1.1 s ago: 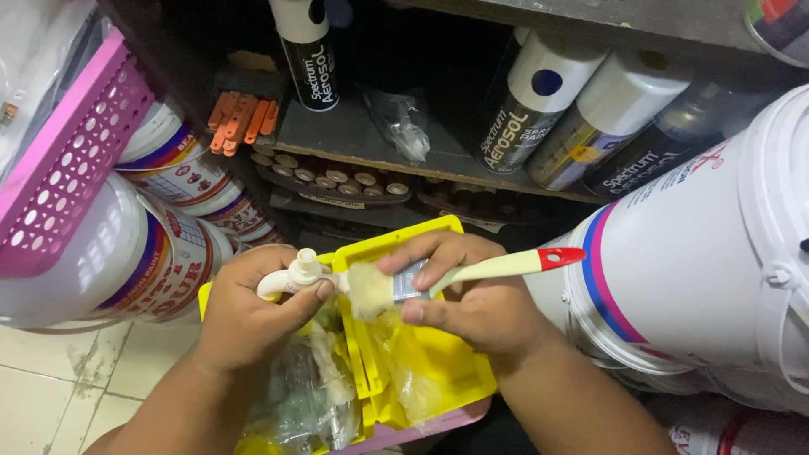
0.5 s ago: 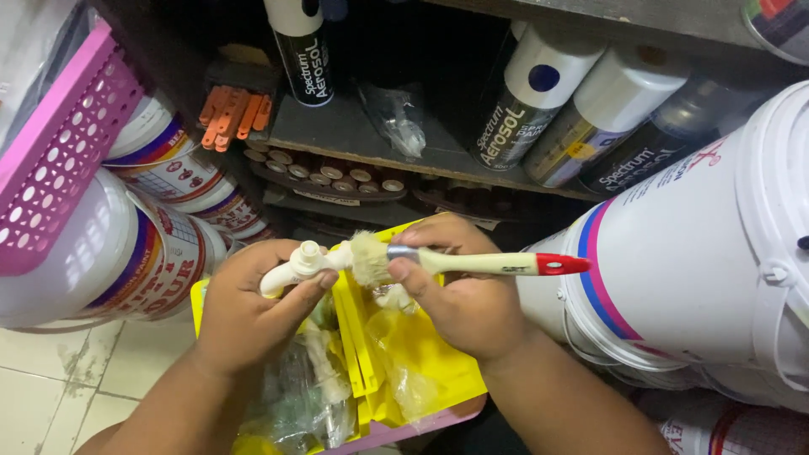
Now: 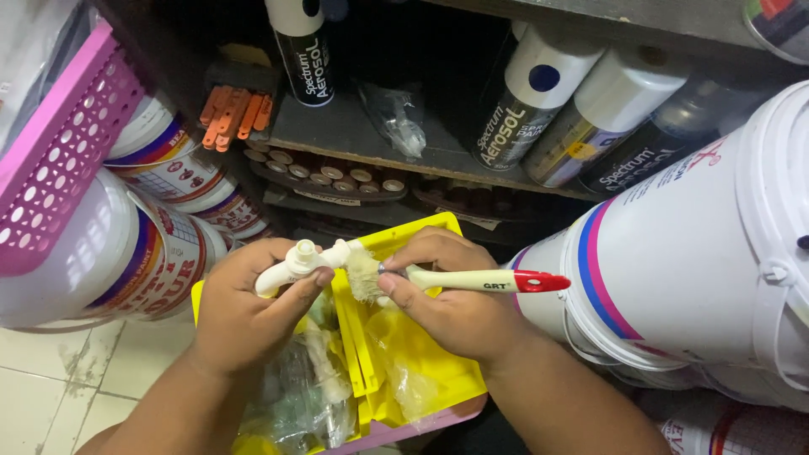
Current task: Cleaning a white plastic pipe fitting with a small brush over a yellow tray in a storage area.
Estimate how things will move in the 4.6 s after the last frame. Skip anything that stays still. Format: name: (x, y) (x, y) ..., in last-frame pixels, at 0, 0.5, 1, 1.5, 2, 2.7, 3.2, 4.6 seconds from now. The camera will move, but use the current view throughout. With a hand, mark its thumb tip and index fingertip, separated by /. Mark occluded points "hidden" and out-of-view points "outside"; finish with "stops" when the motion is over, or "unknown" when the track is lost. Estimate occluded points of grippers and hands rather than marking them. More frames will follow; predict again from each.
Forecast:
white plastic faucet pipe fitting: (305, 263) (301, 263) (302, 263) (299, 243) (301, 244) (306, 241) (305, 239) (299, 239)
small paintbrush with red-tipped cream handle: (453, 279) (465, 286) (458, 292) (452, 289) (452, 312) (444, 321) (435, 301) (438, 322)
left hand: (321, 276)/(311, 254) (322, 275)/(312, 255) (323, 268)/(317, 250) (295, 253)/(313, 250) (295, 249)/(316, 253) (287, 247)/(301, 286) (284, 248)/(290, 287) (288, 256)/(307, 243)
right hand: (384, 279)/(388, 262) (390, 273)/(395, 266) (387, 276)/(388, 267) (386, 274)/(388, 267) (382, 292)/(389, 282) (378, 295)/(383, 280) (377, 281)/(378, 268) (379, 304)/(376, 282)

